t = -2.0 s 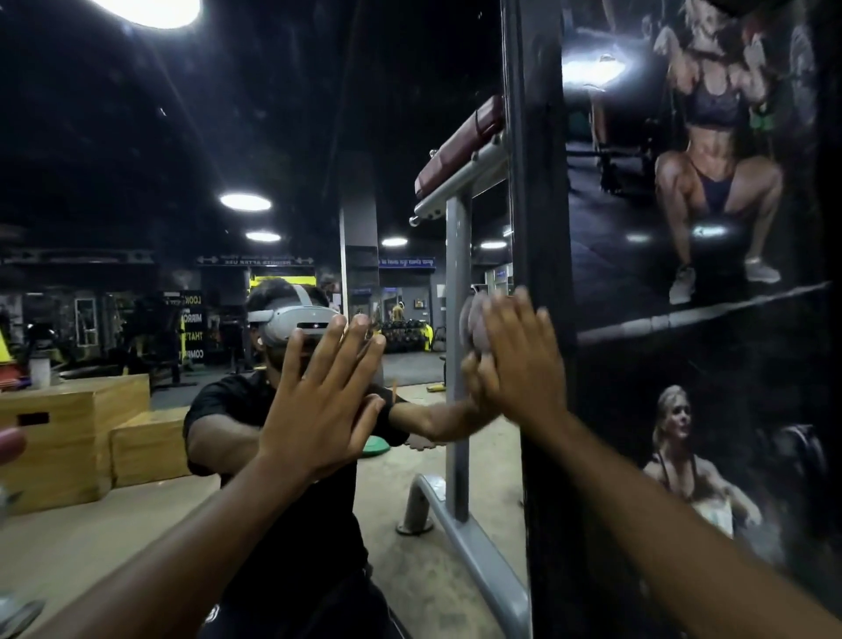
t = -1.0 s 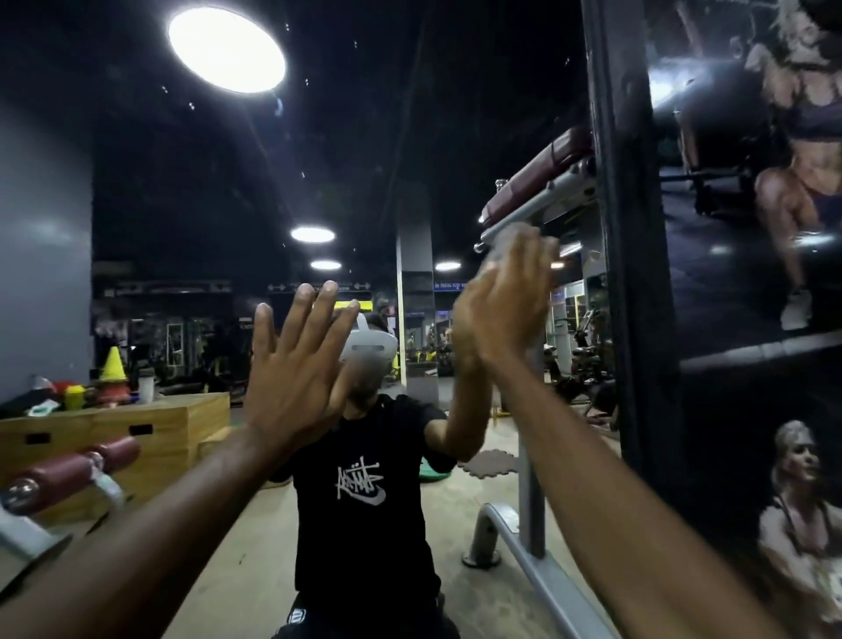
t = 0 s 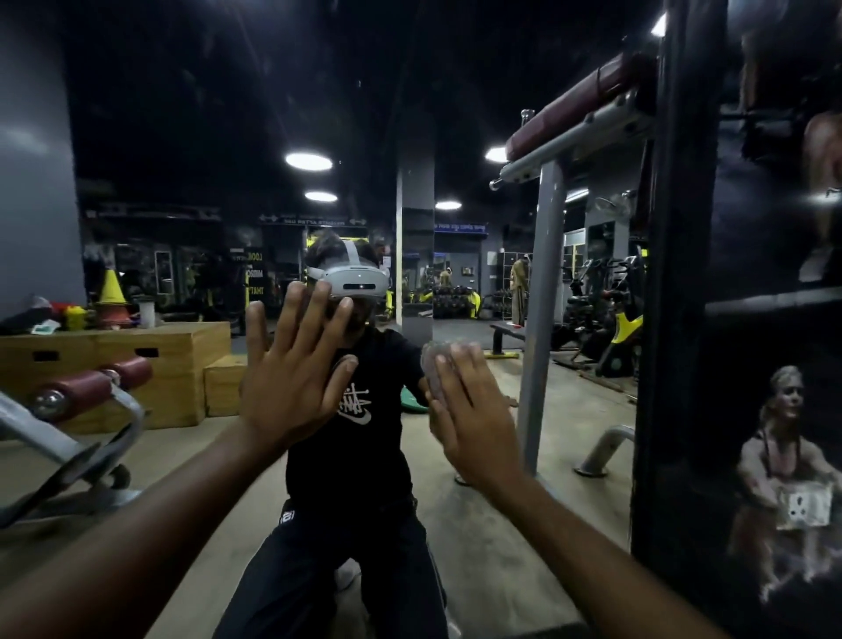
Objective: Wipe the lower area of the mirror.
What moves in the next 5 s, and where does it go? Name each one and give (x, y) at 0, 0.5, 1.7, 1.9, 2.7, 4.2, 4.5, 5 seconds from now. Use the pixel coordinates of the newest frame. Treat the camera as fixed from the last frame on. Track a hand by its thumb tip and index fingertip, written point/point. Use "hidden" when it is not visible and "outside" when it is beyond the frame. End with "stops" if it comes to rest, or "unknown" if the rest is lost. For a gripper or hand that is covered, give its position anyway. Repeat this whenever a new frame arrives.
gray cleaning cloth: (443, 365) (380, 269) (340, 361) (252, 272) (234, 348) outside (35, 385) outside
left hand: (348, 354)/(337, 298) (264, 253)/(254, 190) (142, 357)/(137, 298) (94, 296)/(71, 223) (114, 361)/(104, 299) outside outside outside
right hand: (437, 398)/(444, 354) (389, 297)/(377, 247) (312, 391)/(344, 344) (260, 307)/(246, 249) (222, 390)/(230, 334) outside/(5, 293) outside/(64, 354) outside

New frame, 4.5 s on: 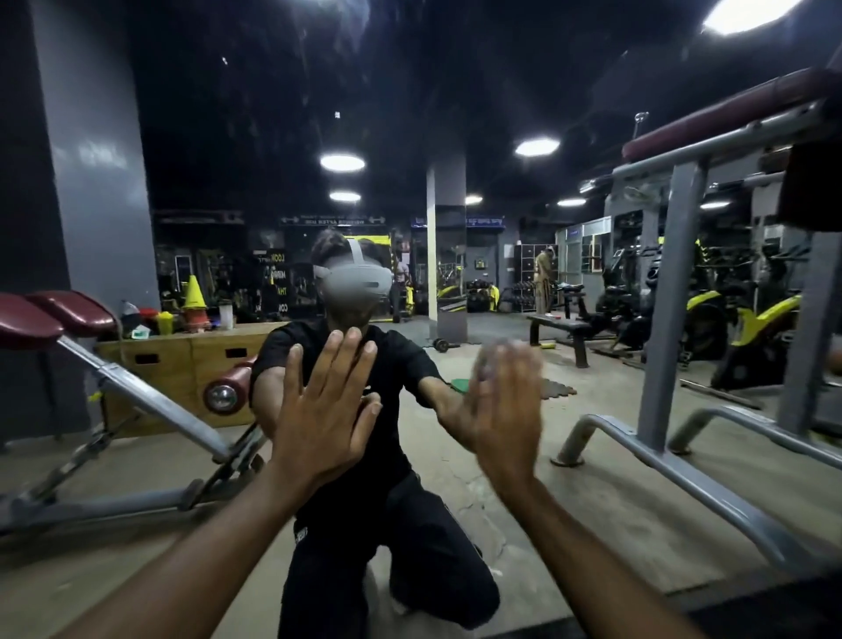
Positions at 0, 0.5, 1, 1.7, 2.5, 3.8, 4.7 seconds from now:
gray cleaning cloth: (497, 364) (398, 262) (332, 220) (383, 358) (213, 255) (207, 327) (142, 383)
left hand: (371, 398)/(364, 341) (301, 330)/(285, 275) (238, 319)/(206, 253) (211, 422)/(201, 366) (114, 321)/(81, 262) outside outside
right hand: (460, 371)/(499, 341) (386, 296)/(394, 246) (325, 255)/(329, 201) (370, 373)/(394, 336) (207, 293)/(205, 236) (192, 349)/(220, 304) (114, 397)/(161, 358)

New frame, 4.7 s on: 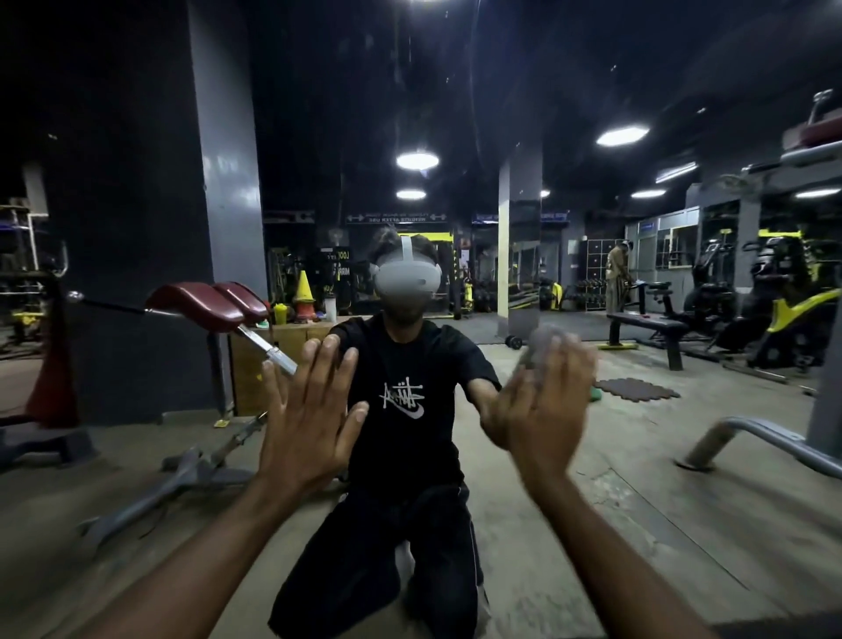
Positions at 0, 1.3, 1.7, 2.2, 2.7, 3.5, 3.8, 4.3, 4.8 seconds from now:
gray cleaning cloth: (547, 352) (378, 332) (322, 380) (355, 344) (316, 232) (218, 383) (159, 415) (67, 298) (6, 362)
left hand: (357, 404)/(343, 350) (247, 367)/(236, 309) (242, 416)/(226, 363) (198, 405)/(177, 351) (153, 339)/(139, 282) (106, 422)/(85, 364) (97, 435)/(81, 377) outside outside
right hand: (527, 363)/(557, 331) (391, 361)/(378, 319) (339, 408)/(326, 368) (353, 376)/(356, 329) (305, 250)/(329, 207) (218, 398)/(217, 354) (166, 454)/(151, 406) (83, 328)/(51, 278) (32, 389)/outside

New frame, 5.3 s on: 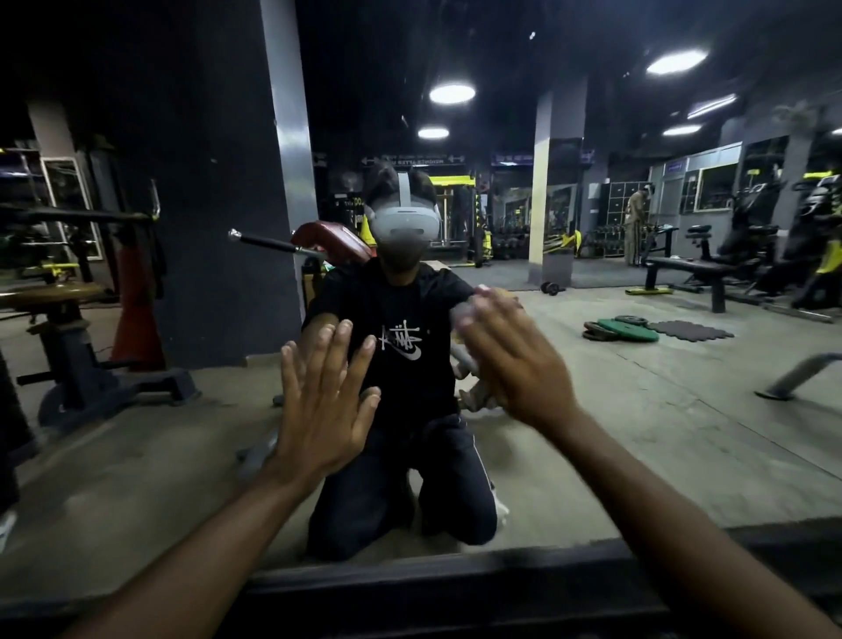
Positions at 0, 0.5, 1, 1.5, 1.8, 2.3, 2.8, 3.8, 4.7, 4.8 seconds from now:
gray cleaning cloth: (471, 319) (422, 250) (402, 229) (420, 308) (268, 344) (275, 231) (183, 177) (280, 340) (170, 180) (95, 202)
left hand: (369, 389)/(362, 337) (287, 279)/(257, 225) (268, 304)/(242, 247) (247, 369)/(235, 318) (214, 342)/(192, 288) (128, 297)/(111, 239) (16, 276)/outside (96, 377)/(72, 321) outside outside
right hand: (482, 345)/(472, 311) (426, 278)/(415, 234) (404, 264)/(390, 223) (407, 321)/(429, 289) (288, 377)/(258, 335) (267, 264)/(257, 218) (180, 210)/(180, 157) (264, 362)/(283, 329) (148, 195)/(164, 154) (92, 235)/(81, 179)

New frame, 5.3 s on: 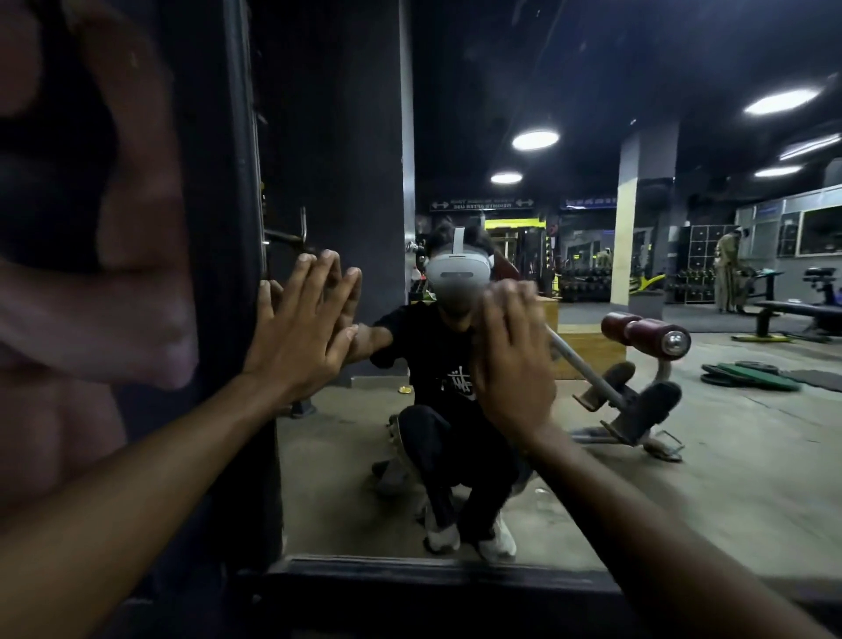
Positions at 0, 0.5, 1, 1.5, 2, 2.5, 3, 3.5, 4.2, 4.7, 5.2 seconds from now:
gray cleaning cloth: (500, 307) (423, 244) (311, 148) (307, 281) (359, 295) (408, 505) outside outside outside (439, 526) (416, 450)
left hand: (350, 326)/(345, 268) (289, 310)/(319, 267) (233, 254)/(224, 186) (235, 364)/(227, 297) (259, 396)/(258, 331) (337, 542)/(343, 522) outside outside outside (424, 521)/(424, 513) (303, 460)/(324, 416)
right hand: (484, 333)/(496, 285) (405, 270)/(429, 218) (300, 189)/(302, 131) (310, 323)/(291, 274) (349, 335)/(338, 283) (418, 555)/(403, 498) outside outside (497, 600)/(500, 620) (455, 507)/(470, 463) (415, 459)/(424, 426)

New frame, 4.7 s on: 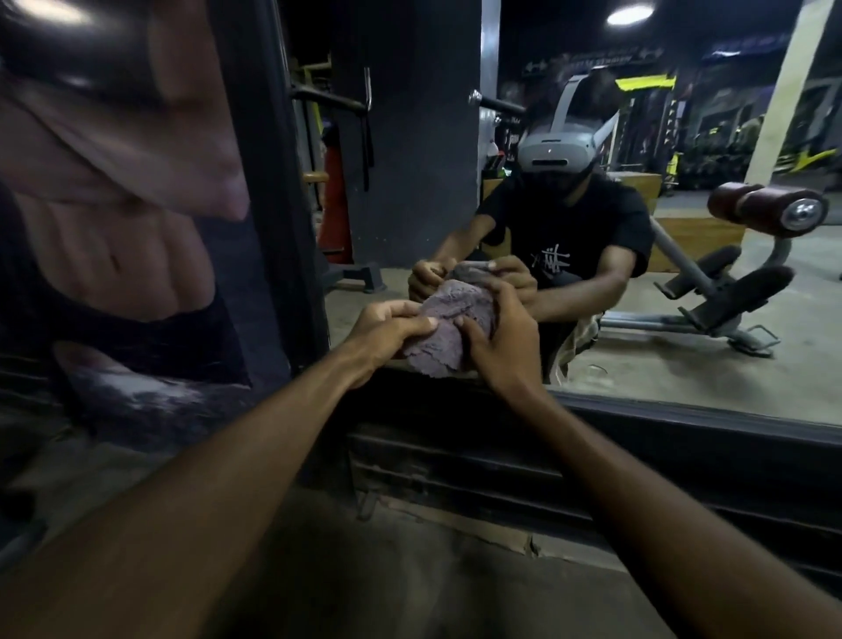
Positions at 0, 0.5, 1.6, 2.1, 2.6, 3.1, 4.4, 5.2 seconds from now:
gray cleaning cloth: (447, 329) (437, 272) (349, 299) (375, 316) (388, 160) (432, 286) (538, 295) (677, 214)
left hand: (435, 325)/(436, 320) (338, 275)/(355, 239) (303, 296)/(295, 250) (306, 274)/(306, 225) (310, 213)/(307, 167) (313, 295)/(313, 251) (411, 326)/(413, 279) (484, 264)/(482, 210)
right hand: (462, 313)/(481, 278) (436, 281)/(444, 249) (346, 314)/(331, 277) (377, 340)/(355, 297) (382, 180)/(388, 126) (413, 304)/(438, 265) (508, 305)/(538, 271) (641, 219)/(716, 183)

